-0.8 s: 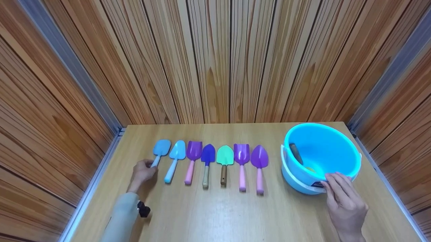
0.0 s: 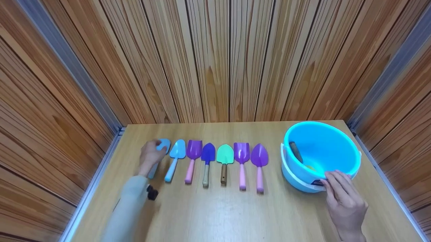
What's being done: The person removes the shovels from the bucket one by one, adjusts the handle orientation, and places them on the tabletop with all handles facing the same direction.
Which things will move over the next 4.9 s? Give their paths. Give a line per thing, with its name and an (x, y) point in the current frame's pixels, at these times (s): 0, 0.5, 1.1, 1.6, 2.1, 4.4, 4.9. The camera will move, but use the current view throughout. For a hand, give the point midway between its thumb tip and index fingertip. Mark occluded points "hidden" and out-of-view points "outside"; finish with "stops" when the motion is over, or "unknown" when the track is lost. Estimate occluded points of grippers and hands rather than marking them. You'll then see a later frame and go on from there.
yellow shovel with wooden handle: (301, 159) (301, 159) (301, 159) hidden hidden hidden (311, 158)
left hand: (167, 145) (216, 132) (281, 143) (315, 154) (322, 153) unknown

